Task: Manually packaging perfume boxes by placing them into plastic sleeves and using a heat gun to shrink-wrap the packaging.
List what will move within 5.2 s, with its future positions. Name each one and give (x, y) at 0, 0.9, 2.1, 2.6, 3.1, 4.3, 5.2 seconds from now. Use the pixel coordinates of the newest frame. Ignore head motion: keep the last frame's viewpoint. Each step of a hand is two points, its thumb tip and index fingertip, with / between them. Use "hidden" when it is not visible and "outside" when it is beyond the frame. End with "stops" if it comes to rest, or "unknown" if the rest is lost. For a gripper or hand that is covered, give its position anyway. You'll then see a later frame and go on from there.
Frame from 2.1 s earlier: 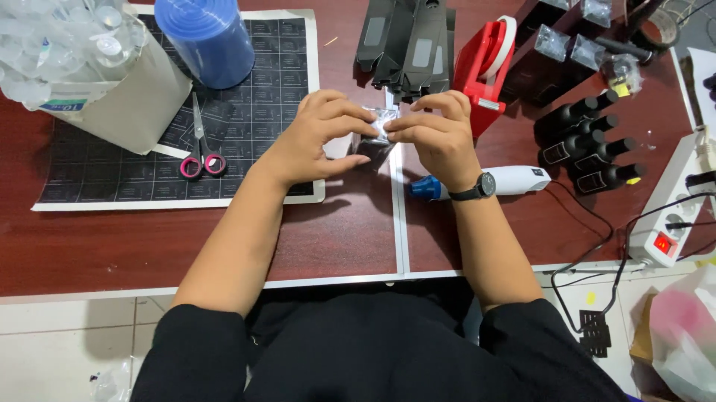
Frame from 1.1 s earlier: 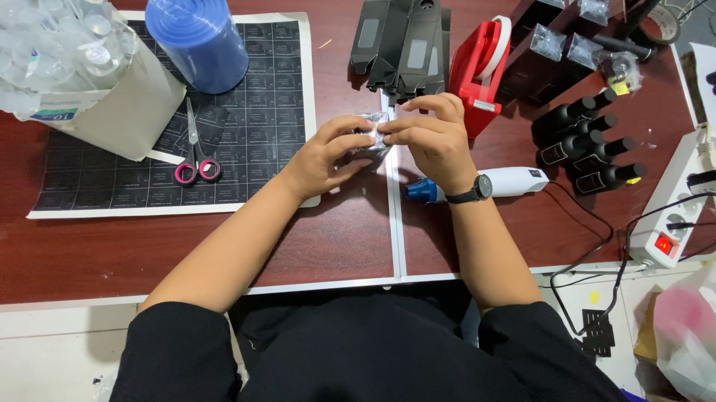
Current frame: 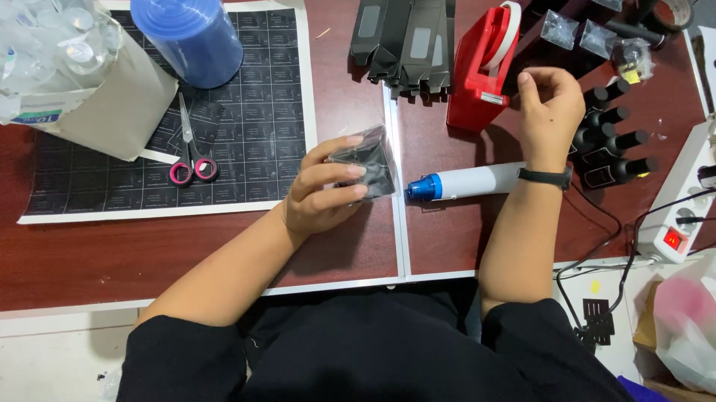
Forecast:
black perfume box in clear plastic sleeve: (365, 165) (364, 166) (362, 140) (364, 140) (364, 139) (370, 158) (374, 164)
small strip of clear tape: hidden hidden (497, 91) (486, 109) (481, 115) (401, 178) (396, 179)
left hand: (369, 190)/(360, 188) (370, 193)/(367, 194) (366, 161)/(368, 154) (366, 161)/(368, 154) (367, 162)/(366, 155) (368, 179)/(375, 183) (373, 186)/(381, 188)
right hand: (527, 75)/(524, 76) (497, 85)/(498, 86) (502, 90)/(502, 98) (491, 108)/(490, 114) (484, 109)/(483, 116) (410, 179)/(414, 164) (398, 183)/(395, 182)

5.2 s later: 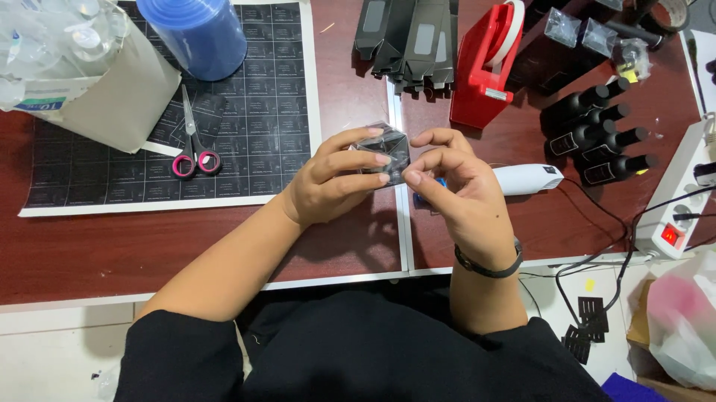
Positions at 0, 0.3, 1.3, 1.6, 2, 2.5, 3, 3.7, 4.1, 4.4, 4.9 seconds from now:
black perfume box in clear plastic sleeve: (383, 156) (383, 157) (386, 159) (390, 161) (391, 162) (389, 161) (378, 130) (385, 102) (388, 106) (386, 104) (419, 103)
left hand: (381, 178)/(390, 180) (382, 177)/(391, 181) (384, 178)/(393, 182) (385, 179)/(394, 184) (384, 180)/(394, 183) (383, 175)/(395, 175) (376, 153)/(375, 138) (384, 108)/(375, 65) (349, 91)/(339, 73) (357, 98)/(363, 85) (387, 129)/(407, 97)
right hand: (408, 176)/(404, 174) (407, 171)/(405, 168) (399, 164)/(418, 146) (400, 167)/(425, 131) (401, 161)/(424, 130) (393, 140)/(418, 124) (410, 174)/(395, 77) (394, 148)/(406, 88) (405, 132)/(430, 70) (423, 113)/(447, 65) (463, 100)/(469, 58)

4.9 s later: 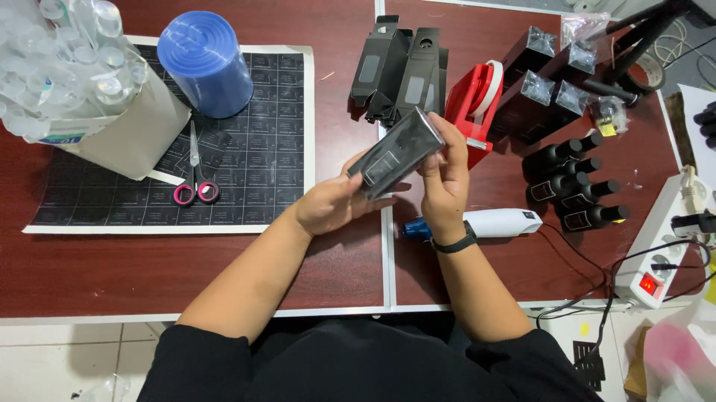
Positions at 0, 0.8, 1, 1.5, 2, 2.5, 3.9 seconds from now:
black perfume box in clear plastic sleeve: (396, 153) (402, 157) (403, 159) (395, 165) (348, 143) (338, 144) (358, 186)
left hand: (365, 175)/(388, 146) (385, 192)/(375, 150) (383, 203)/(376, 149) (357, 190)/(376, 153) (351, 158)/(337, 126) (337, 169)/(331, 122) (359, 162)/(380, 167)
right hand: (435, 153)/(441, 117) (436, 144)/(429, 135) (435, 139)/(426, 124) (422, 157)/(432, 135) (361, 160)/(365, 125) (363, 161)/(368, 148) (386, 171)/(397, 161)

